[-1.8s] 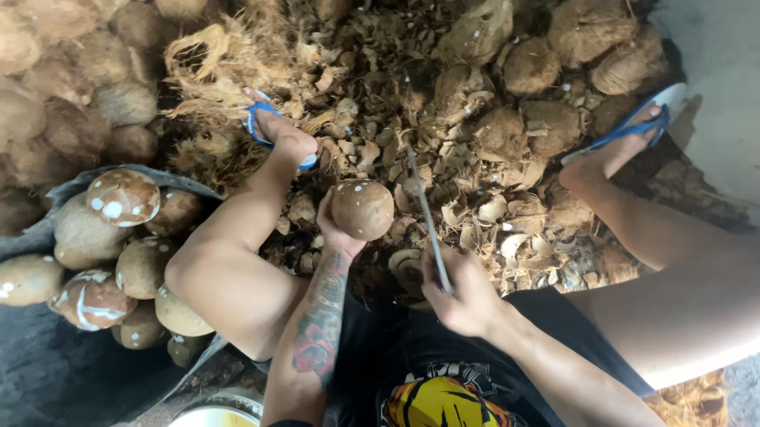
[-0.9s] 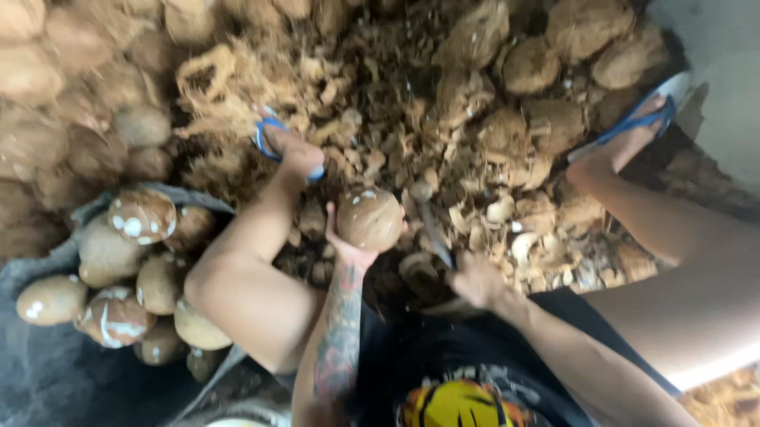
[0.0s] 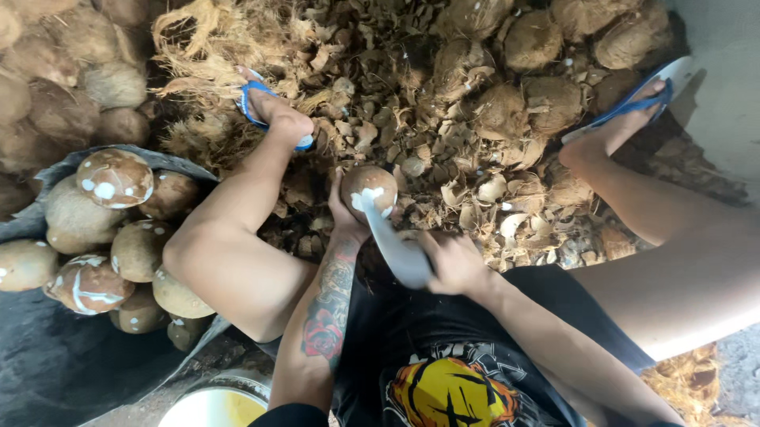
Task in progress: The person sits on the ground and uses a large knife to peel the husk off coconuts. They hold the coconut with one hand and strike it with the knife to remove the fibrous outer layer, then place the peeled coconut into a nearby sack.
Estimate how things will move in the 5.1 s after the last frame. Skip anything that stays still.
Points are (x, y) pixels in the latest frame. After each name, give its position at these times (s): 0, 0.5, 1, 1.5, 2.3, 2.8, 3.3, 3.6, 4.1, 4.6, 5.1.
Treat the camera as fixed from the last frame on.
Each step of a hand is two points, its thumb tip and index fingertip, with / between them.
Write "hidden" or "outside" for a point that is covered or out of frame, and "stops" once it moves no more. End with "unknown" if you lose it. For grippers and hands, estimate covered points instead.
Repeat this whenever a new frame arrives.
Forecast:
peeled coconut with white spots: (368, 192) (371, 197) (369, 196) (372, 201) (374, 197) (369, 205) (376, 196) (347, 151) (30, 218) (30, 310) (154, 346)
large curved knife: (398, 249) (427, 176) (399, 224) (417, 208) (435, 193) (420, 175) (419, 178) (456, 209) stops
left hand: (340, 174)/(371, 171) (346, 172)/(363, 170) (355, 161)/(349, 188) (360, 170)/(346, 198) (355, 167)/(354, 192) (351, 177)/(351, 198) (356, 170)/(355, 189) (305, 118)/(310, 130) outside/(21, 135) outside/(39, 273) (28, 369)/(137, 342)
right hand: (418, 273)/(421, 248) (428, 219)/(442, 200) (432, 249)/(428, 233) (434, 249)/(434, 227) (441, 235)/(447, 222) (436, 215)/(436, 194) (434, 214)/(441, 209) (363, 132)/(365, 120) (94, 184)/(69, 122) (52, 277)/(68, 233) (157, 333)/(166, 302)

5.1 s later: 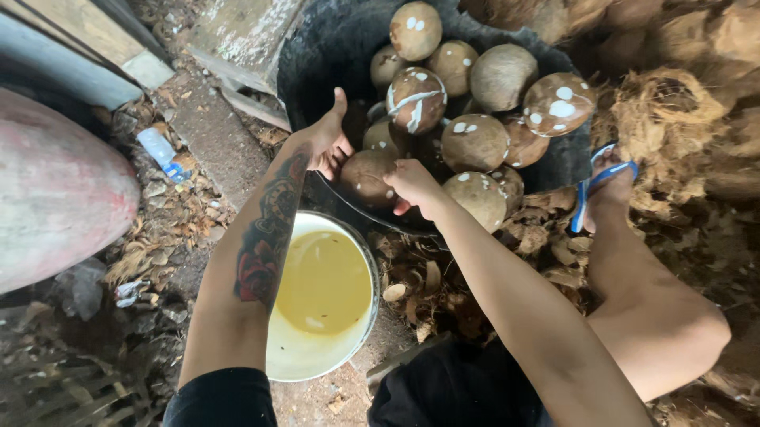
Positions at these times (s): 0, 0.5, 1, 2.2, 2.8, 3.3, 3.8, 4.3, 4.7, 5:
brown fibrous coconut: (704, 425) (704, 425) (704, 425) (704, 425) (685, 408) outside outside outside outside outside
left hand: (338, 87)/(357, 154) (340, 95)/(352, 147) (334, 91)/(359, 139) outside (741, 338)/(712, 329) outside/(749, 404) outside/(685, 413) (700, 417)/(676, 421) outside outside
right hand: (380, 175)/(397, 163) (391, 185)/(389, 163) (405, 173)/(403, 157) outside (648, 426)/(700, 418) outside outside outside outside outside

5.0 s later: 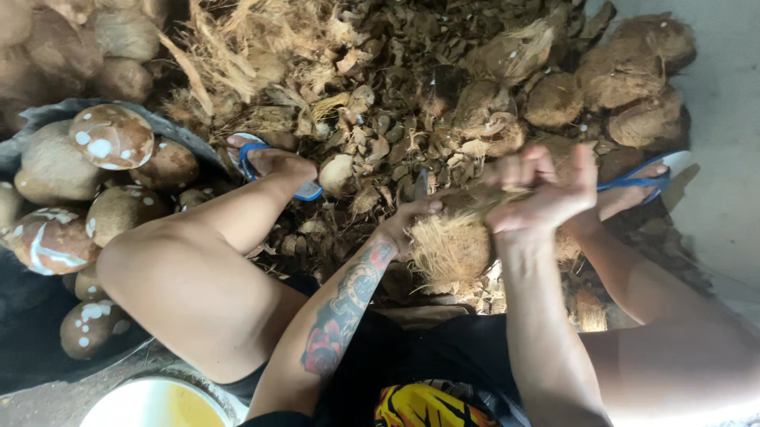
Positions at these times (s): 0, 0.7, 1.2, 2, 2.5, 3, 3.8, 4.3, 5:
large curved knife: (422, 187) (422, 187) (422, 187) (422, 187) (422, 187) (422, 187) (422, 187) (421, 214) (479, 238)
brown fibrous coconut: (450, 247) (441, 224) (425, 209) (418, 198) (407, 200) (376, 187) (373, 179) (369, 174) (380, 207)
tuft of husk fibre: (487, 199) (489, 187) (466, 206) (695, 201) (533, 172) (483, 74) outside hidden hidden
left hand: (406, 251)/(439, 200) (445, 173)/(451, 186) (428, 184)/(431, 187) (398, 176)/(424, 174) (380, 176)/(403, 175) (350, 175)/(368, 170) (351, 174)/(366, 164) (336, 170)/(360, 157) (358, 174)/(382, 175)
right hand: (583, 148)/(537, 157) (433, 188)/(431, 201) (557, 141)/(508, 190) (619, 114)/(621, 138) (529, 154)/(530, 160) (481, 57)/(489, 51) (285, 1)/outside (438, 242)/(442, 229) (441, 264)/(441, 279)

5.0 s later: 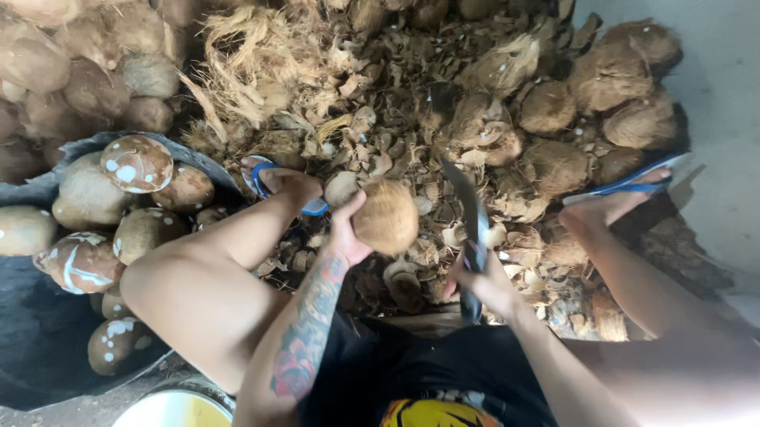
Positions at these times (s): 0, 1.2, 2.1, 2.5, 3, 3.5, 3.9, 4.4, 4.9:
large curved knife: (474, 231) (447, 268) (432, 266) (457, 306) (440, 294) (433, 280) (475, 310) (506, 369) (504, 367)
left hand: (362, 186)/(386, 187) (362, 187)/(384, 189) (353, 186)/(375, 190) (355, 191)/(374, 194) (353, 191)/(370, 194) (357, 194)/(377, 192) stops
right hand: (448, 269)/(449, 284) (439, 298)/(446, 309) (426, 305)/(436, 323) (433, 308)/(447, 326) (434, 324)/(434, 323) (433, 307)/(436, 314) (423, 332)/(438, 333) (436, 314)/(440, 326) (432, 316)/(439, 325)

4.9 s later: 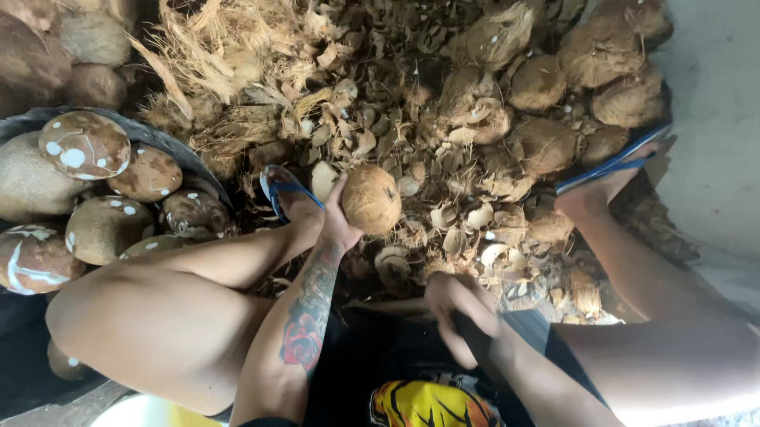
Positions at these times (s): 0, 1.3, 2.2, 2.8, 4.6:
large curved knife: (499, 350) (443, 253) (528, 372) (457, 306) (429, 292)
left hand: (348, 167)/(365, 171) (350, 156)/(366, 173) (339, 177)/(361, 174) (334, 177)/(354, 177) (327, 171)/(349, 166)
right hand: (429, 304)/(435, 313) (432, 271)/(436, 278) (437, 301)/(441, 308) (424, 286)/(423, 279) (417, 293)/(423, 307)

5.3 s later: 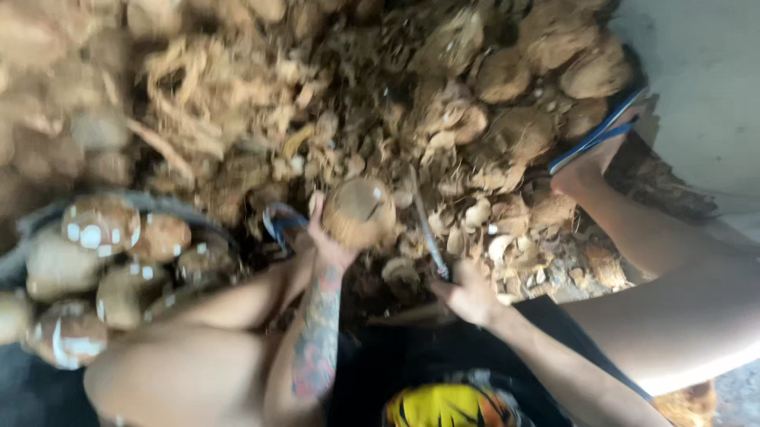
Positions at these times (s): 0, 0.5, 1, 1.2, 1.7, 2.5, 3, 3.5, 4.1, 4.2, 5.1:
large curved knife: (429, 235) (415, 246) (417, 259) (448, 243) (426, 244) (414, 256) (458, 294) (504, 346) (416, 263) (445, 298) (501, 350)
left hand: (319, 200)/(345, 190) (320, 201)/(342, 193) (329, 202)/(342, 192) (342, 201)/(355, 192) (335, 198)/(350, 191) (343, 200)/(351, 196) (338, 204)/(353, 203) (328, 200)/(352, 199) (329, 197)/(350, 199) (327, 197)/(348, 197) (317, 207)/(343, 201)
right hand: (429, 288)/(441, 308) (426, 296)/(438, 315) (419, 292)/(435, 319) (431, 292)/(435, 297) (426, 290)/(431, 294) (423, 296)/(430, 295) (421, 294)/(429, 301) (437, 294)/(440, 291) (426, 299)/(436, 304) (421, 292)/(436, 313) (430, 302)/(429, 291)

